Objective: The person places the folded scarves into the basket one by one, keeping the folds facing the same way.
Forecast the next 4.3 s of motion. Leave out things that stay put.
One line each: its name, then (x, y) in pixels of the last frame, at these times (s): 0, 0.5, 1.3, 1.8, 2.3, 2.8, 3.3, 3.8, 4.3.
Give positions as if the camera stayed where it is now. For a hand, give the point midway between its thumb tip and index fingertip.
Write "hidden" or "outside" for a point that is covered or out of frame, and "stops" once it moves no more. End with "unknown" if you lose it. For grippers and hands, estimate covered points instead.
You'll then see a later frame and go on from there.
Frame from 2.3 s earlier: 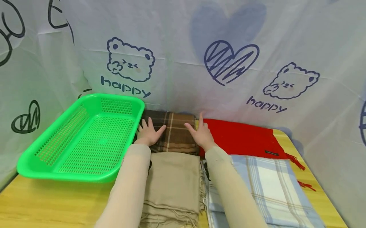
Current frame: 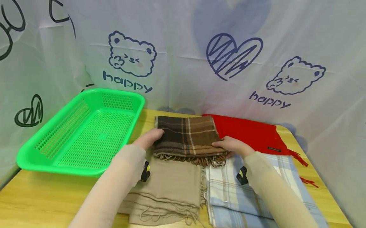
brown plaid scarf: (188, 137) (200, 140) (201, 148) (202, 149) (208, 158) (207, 158) (208, 155) (194, 131) (168, 104)
left hand: (164, 130) (174, 127) (171, 130) (172, 131) unknown
right hand: (213, 141) (224, 131) (231, 152) (218, 152) (232, 143) (227, 150) (227, 149) (215, 125) (193, 102)

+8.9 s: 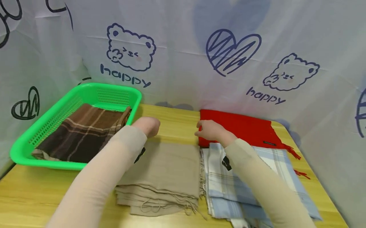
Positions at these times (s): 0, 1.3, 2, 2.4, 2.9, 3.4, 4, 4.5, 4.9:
beige fringed scarf: (164, 175) (165, 175) (182, 154) (181, 154) (174, 151) (173, 154) (172, 152) (170, 152) (169, 152)
right hand: (193, 130) (190, 149) (209, 138) (204, 147) (194, 136) (186, 150) (182, 141) (188, 147) (189, 145)

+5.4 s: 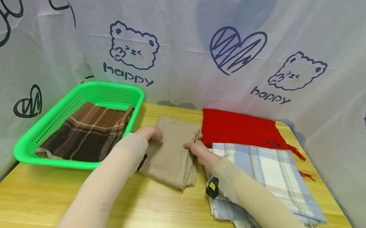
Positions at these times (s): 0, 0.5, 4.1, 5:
beige fringed scarf: (171, 151) (176, 142) (93, 132) (86, 132)
left hand: (158, 137) (160, 129) (82, 118) (169, 116)
right hand: (184, 141) (189, 134) (111, 130) (219, 117)

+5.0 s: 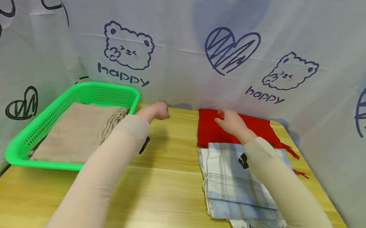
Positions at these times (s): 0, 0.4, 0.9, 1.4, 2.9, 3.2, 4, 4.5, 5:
blue and white plaid scarf: (249, 181) (249, 181) (250, 182) (250, 181) (213, 159) (216, 160) (204, 159) (200, 162) (201, 162)
left hand: (165, 116) (190, 139) (203, 151) (209, 147) (174, 143) (177, 137) (170, 149) (174, 144) (177, 134)
right hand: (214, 117) (255, 136) (275, 157) unknown

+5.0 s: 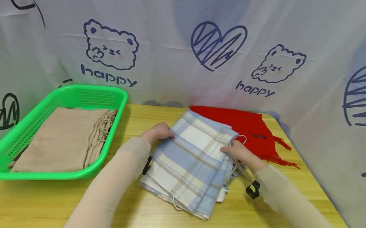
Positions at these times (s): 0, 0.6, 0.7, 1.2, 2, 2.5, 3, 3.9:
blue and white plaid scarf: (192, 161) (178, 153) (179, 153) (178, 152) (176, 135) (167, 127) (151, 137) (169, 138)
green plastic basket: (62, 133) (62, 133) (62, 133) (62, 133) (62, 133) (62, 133) (61, 133) (81, 132)
left hand: (169, 133) (153, 132) (152, 132) (157, 133) (152, 113) (141, 106) (126, 117) (145, 119)
right hand: (221, 143) (205, 125) (206, 127) (198, 132) (200, 120) (192, 115) (177, 119) (192, 121)

